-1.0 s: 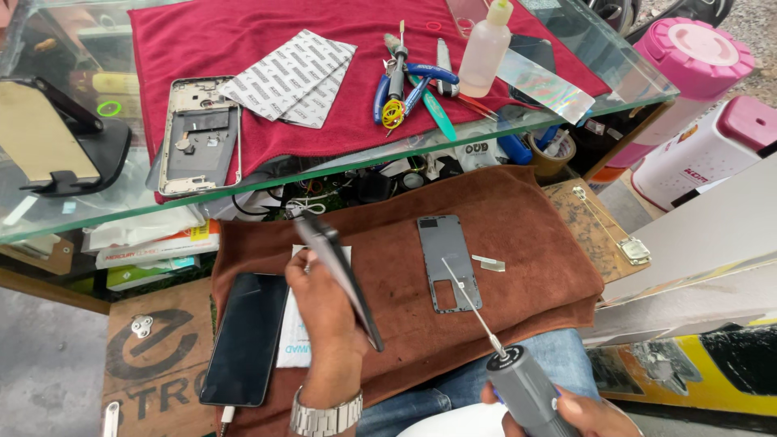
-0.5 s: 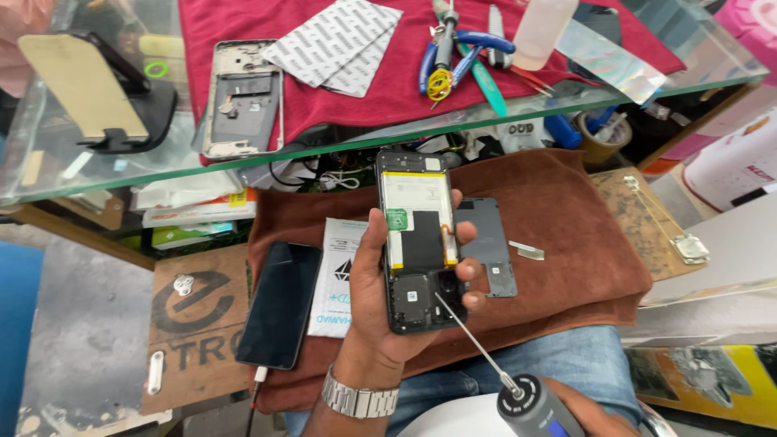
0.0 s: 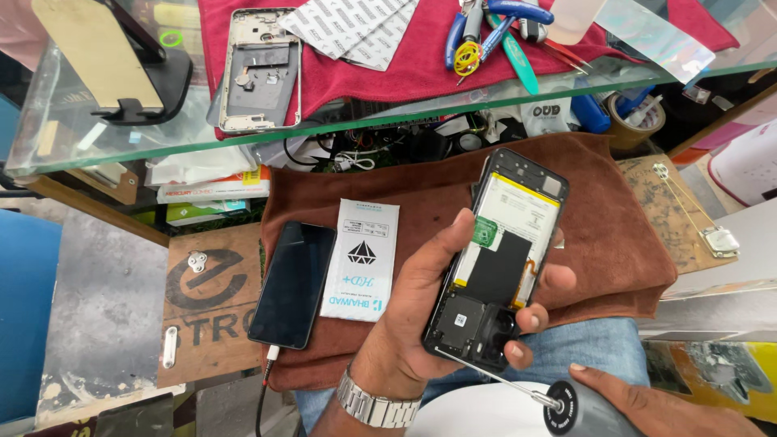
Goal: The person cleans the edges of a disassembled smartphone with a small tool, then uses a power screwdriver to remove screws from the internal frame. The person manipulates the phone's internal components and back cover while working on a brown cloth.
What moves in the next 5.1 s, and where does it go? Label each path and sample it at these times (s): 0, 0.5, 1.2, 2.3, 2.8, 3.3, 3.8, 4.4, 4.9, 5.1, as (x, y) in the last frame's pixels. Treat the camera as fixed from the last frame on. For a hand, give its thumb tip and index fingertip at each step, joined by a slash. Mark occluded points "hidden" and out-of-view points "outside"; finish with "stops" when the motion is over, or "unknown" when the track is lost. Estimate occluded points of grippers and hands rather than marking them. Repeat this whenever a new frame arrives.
opened black smartphone with exposed battery: (500, 257) (513, 270) (504, 257) (503, 258) (500, 255) (459, 234) (449, 230) (452, 235) (458, 238) (463, 241)
gray electric screwdriver: (580, 414) (596, 403) (573, 413) (572, 416) (572, 416) (569, 424) (566, 419) (563, 413) stops
left hand: (458, 215)/(537, 244) (484, 220)/(548, 255) (468, 213)/(539, 245) (468, 215)/(543, 245) (468, 216)/(538, 229) (417, 212)/(488, 186) (368, 241)/(468, 180) (375, 250)/(469, 191) (383, 257)/(476, 198) (391, 257)/(480, 191)
right hand: (616, 425)/(589, 372) outside/(597, 354) (599, 433)/(582, 367) outside/(574, 376) outside/(576, 375) outside/(573, 379) outside/(567, 373) outside/(568, 366) outside/(573, 368) outside/(569, 363)

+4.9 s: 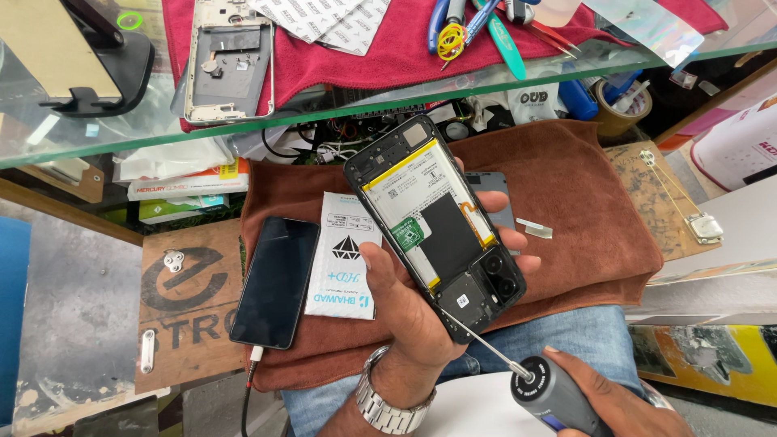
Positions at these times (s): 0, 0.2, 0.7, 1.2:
opened black smartphone with exposed battery: (436, 227) (441, 231) (449, 233) (457, 235)
left hand: (354, 250)/(454, 184) (363, 251)/(458, 176) (370, 257)/(478, 186) (377, 258)/(506, 218)

